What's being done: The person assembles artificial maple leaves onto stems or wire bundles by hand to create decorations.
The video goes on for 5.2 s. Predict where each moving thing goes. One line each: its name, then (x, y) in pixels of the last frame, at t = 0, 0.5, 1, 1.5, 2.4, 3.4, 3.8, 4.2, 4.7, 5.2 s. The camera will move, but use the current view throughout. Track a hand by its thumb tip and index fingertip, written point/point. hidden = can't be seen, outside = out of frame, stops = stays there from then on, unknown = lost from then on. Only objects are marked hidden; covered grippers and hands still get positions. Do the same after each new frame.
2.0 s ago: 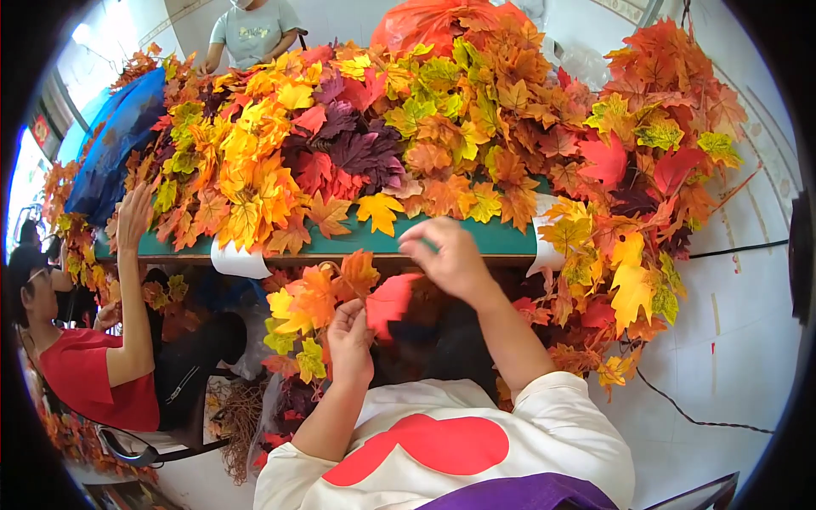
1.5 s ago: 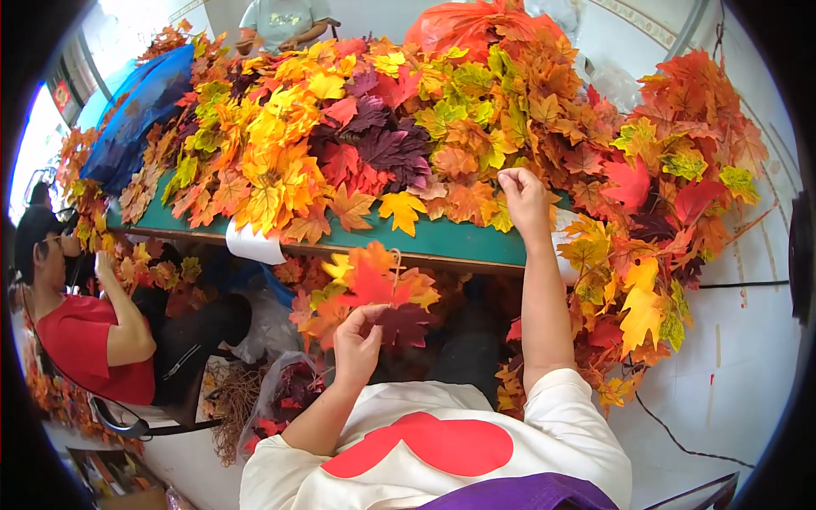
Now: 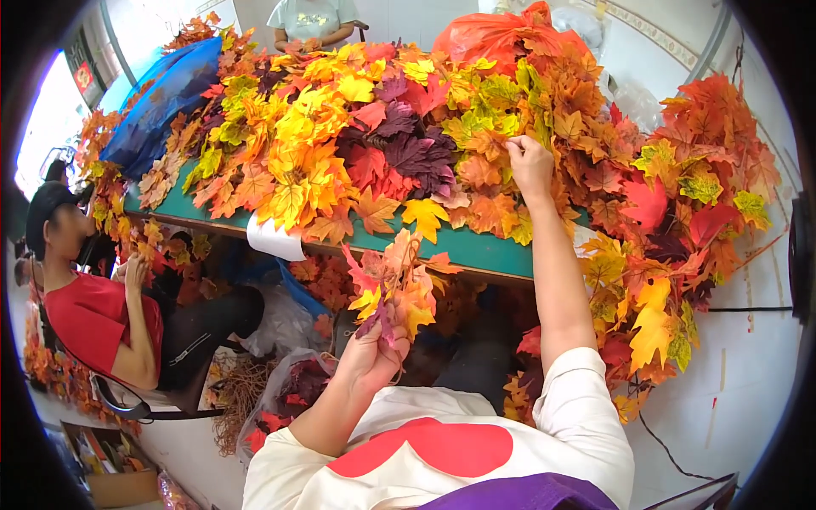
artificial maple leaf branch: (398, 287) (401, 286) (397, 287) (401, 284) (383, 283) (374, 282) (370, 283) (370, 283) (368, 283) (379, 283)
yellow-green maple leaf: hidden hidden hidden (522, 67) (428, 342) (436, 348) stops
left hand: (381, 308)/(392, 300) (382, 308)/(395, 303) (388, 311)/(399, 305) (394, 294)/(407, 283) (395, 291)/(397, 287) (397, 298)/(399, 294) (391, 298)/(398, 296) (392, 299)/(399, 297) (387, 300)/(399, 301) (401, 301)/(404, 300)
right hand: (511, 141)/(515, 143) (503, 183)/(499, 182) (483, 143)/(488, 147) (529, 90)/(530, 100) (425, 311)/(430, 304) (426, 317)/(433, 309) (426, 317)/(432, 311) (426, 317)/(432, 311) (427, 318)/(432, 311) (429, 311)/(433, 305)

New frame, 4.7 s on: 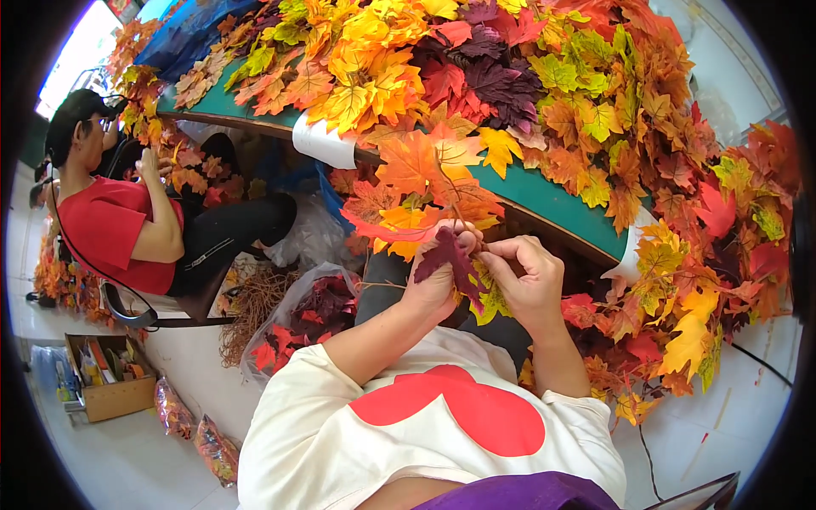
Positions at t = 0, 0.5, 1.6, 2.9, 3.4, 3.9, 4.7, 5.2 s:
artificial maple leaf branch: (431, 204) (442, 207) (439, 210) (451, 207) (469, 203) (472, 206) (450, 239) (479, 203)
yellow-green maple leaf: (490, 293) (492, 293) (496, 298) (497, 302) (528, 253) (538, 237) (475, 231) (505, 185)
left hand: (449, 228)/(461, 231) (461, 232)/(464, 231) (453, 234)/(464, 238) (474, 252)/(474, 243) (476, 238)/(485, 220) (473, 245)/(486, 238) (456, 278)/(464, 267) (467, 214)/(477, 209)
right hand: (489, 257)/(496, 251) (491, 250)/(497, 244) (493, 256)/(504, 253) (496, 254)/(506, 250) (502, 217)/(499, 222) (523, 202)/(504, 205) (449, 199)/(436, 206) (649, 169)/(647, 165)

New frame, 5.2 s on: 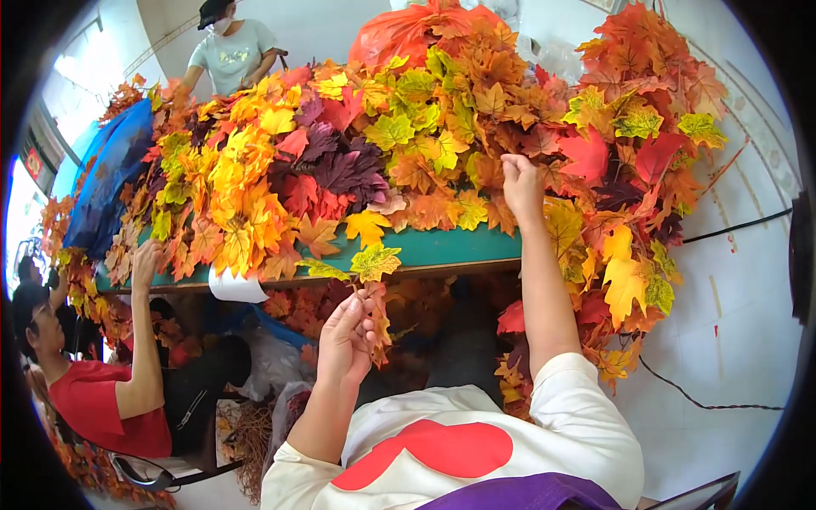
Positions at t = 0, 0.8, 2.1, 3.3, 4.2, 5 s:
artificial maple leaf branch: (361, 287) (357, 291) (357, 295) (350, 301) (364, 297) (352, 297)
yellow-green maple leaf: (375, 261) (372, 264) (367, 263) (372, 263) (364, 263) (346, 281)
salmon-orange maple leaf: hidden (532, 139) (402, 338) (396, 345) (404, 324) (384, 281)
left hand: (355, 302)/(363, 292) (350, 306)/(359, 297) (369, 314)/(376, 299) (377, 323)/(377, 308) (369, 329)/(377, 314) (366, 319)/(370, 310)
right hand: (508, 161)/(506, 158) (540, 151)/(544, 151) (387, 316)/(388, 299) (388, 317)/(392, 312) (382, 289)/(382, 284) (331, 189)/(330, 185)

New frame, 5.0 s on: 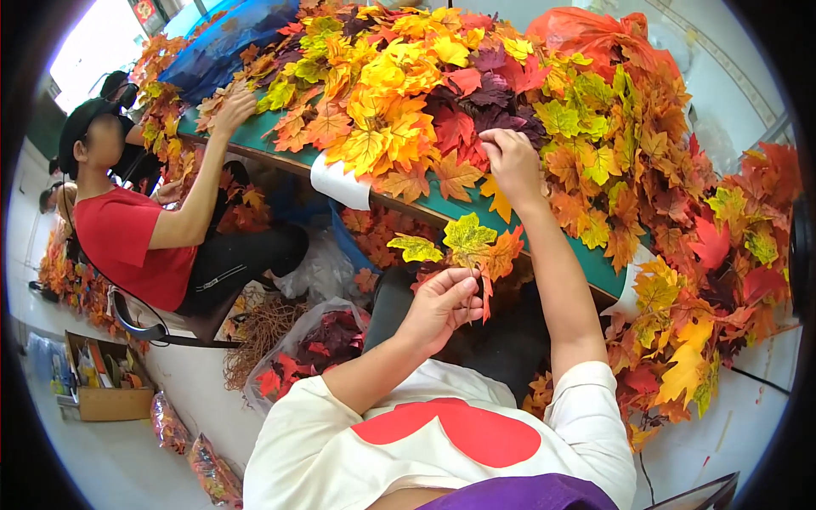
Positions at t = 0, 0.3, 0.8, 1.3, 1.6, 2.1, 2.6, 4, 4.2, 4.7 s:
artificial maple leaf branch: (465, 252) (458, 254) (459, 253) (468, 258) (467, 251) (470, 252) (468, 249) (475, 256) (475, 258) (487, 264)
yellow-green maple leaf: (468, 235) (466, 236) (465, 236) (468, 236) (468, 232) (471, 226) (472, 217) (480, 220) (482, 221) (487, 229)
salmon-orange maple leaf: (504, 254) (500, 250) (498, 243) (509, 262) (505, 246) (518, 242) (505, 230) (520, 247) (519, 249) (532, 253)
red maple leaf: (463, 82) (463, 82) (461, 81) (450, 87) (539, 85) hidden hidden (466, 342) (467, 344) (488, 337)
left hand: (469, 280)/(475, 273) (462, 284)/(469, 277) (460, 285)/(468, 279) (468, 288)/(475, 282) (466, 263)/(472, 265) (486, 268)/(485, 266) (466, 270)/(472, 266) (468, 278)/(476, 280) (470, 283)/(476, 284) (477, 295)/(483, 290)
right hand: (488, 142)/(488, 136) (478, 106)/(478, 102) (462, 106)/(466, 108) (492, 74)/(498, 75) (573, 100)/(582, 110) (484, 291)/(484, 283) (489, 293)/(493, 286) (481, 293)/(489, 284) (482, 291)/(488, 282) (498, 289)/(502, 285)

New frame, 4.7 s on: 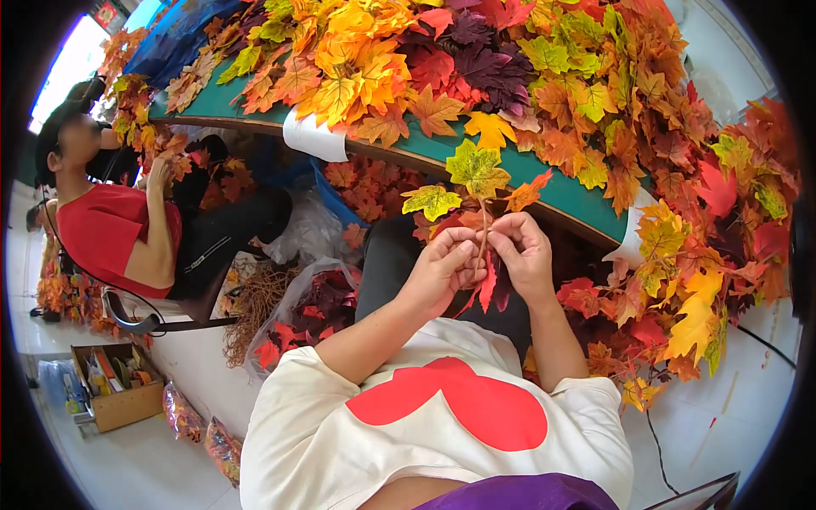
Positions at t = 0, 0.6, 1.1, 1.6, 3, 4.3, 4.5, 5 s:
artificial maple leaf branch: (479, 207) (456, 216) (453, 192) (458, 196) (448, 186) (453, 190) stops
yellow-green maple leaf: (477, 168) (453, 184) (444, 183) (445, 185) (436, 180) (434, 187) stops
salmon-orange maple leaf: (528, 193) (494, 180) (470, 158) (474, 160) (448, 145) (442, 149) stops
red maple leaf: (485, 286) (491, 299) (491, 238) (491, 246) hidden hidden hidden hidden
pale orange maple leaf: hidden hidden hidden (556, 97) (498, 265) stops
left hand: (470, 241)/(477, 234) (478, 264)/(488, 260) (462, 213)/(469, 207) (463, 219)/(471, 213) (470, 210)/(473, 208) (472, 216)/(475, 215) stops
right hand: (493, 233)/(497, 228) (476, 232)/(473, 224) (541, 139)/(540, 131) (559, 114)/(555, 111) (499, 223)/(503, 218) (500, 235)/(504, 226) stops

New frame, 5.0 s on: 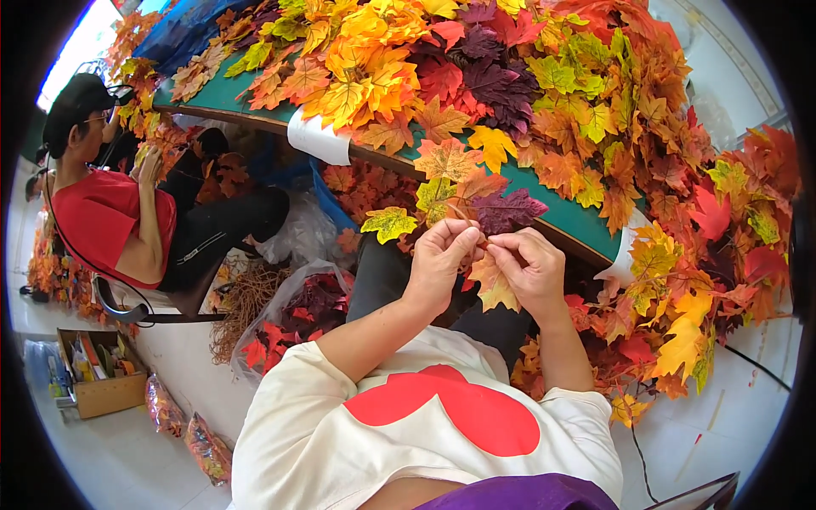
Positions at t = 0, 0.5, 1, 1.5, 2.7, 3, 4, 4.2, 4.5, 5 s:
artificial maple leaf branch: (455, 201) (458, 202) (459, 207) (464, 205) (468, 202) (476, 190) (470, 198) stops
salmon-orange maple leaf: (447, 161) (451, 163) (459, 162) (465, 155) hidden hidden hidden hidden hidden hidden
red maple leaf: hidden hidden (490, 281) (483, 230) hidden hidden hidden hidden hidden hidden
pale orange maple leaf: (495, 283) (491, 285) (517, 254) (530, 225) (479, 213) (484, 164) (483, 167) (479, 172) stops
rust-orange maple leaf: hidden hidden hidden hidden hidden (670, 171) (530, 194) (501, 265) (493, 274) (495, 273)
left hand: (472, 229)/(475, 227) (479, 236)/(478, 239) (473, 237)/(486, 219) (466, 239)/(482, 237) (450, 214)/(459, 201) (459, 211)/(466, 198) (474, 216)/(481, 208) (471, 221)/(478, 213) (472, 232)/(480, 223) (477, 237)/(485, 228)
right hand: (495, 249)/(501, 242) (492, 249)/(499, 244) (503, 223)/(501, 227) (508, 199)/(501, 206) (490, 196)/(488, 179) (643, 176)/(646, 173) (554, 216)/(562, 211) (501, 242)/(507, 237) (486, 254)/(506, 233) (488, 253)/(507, 241)

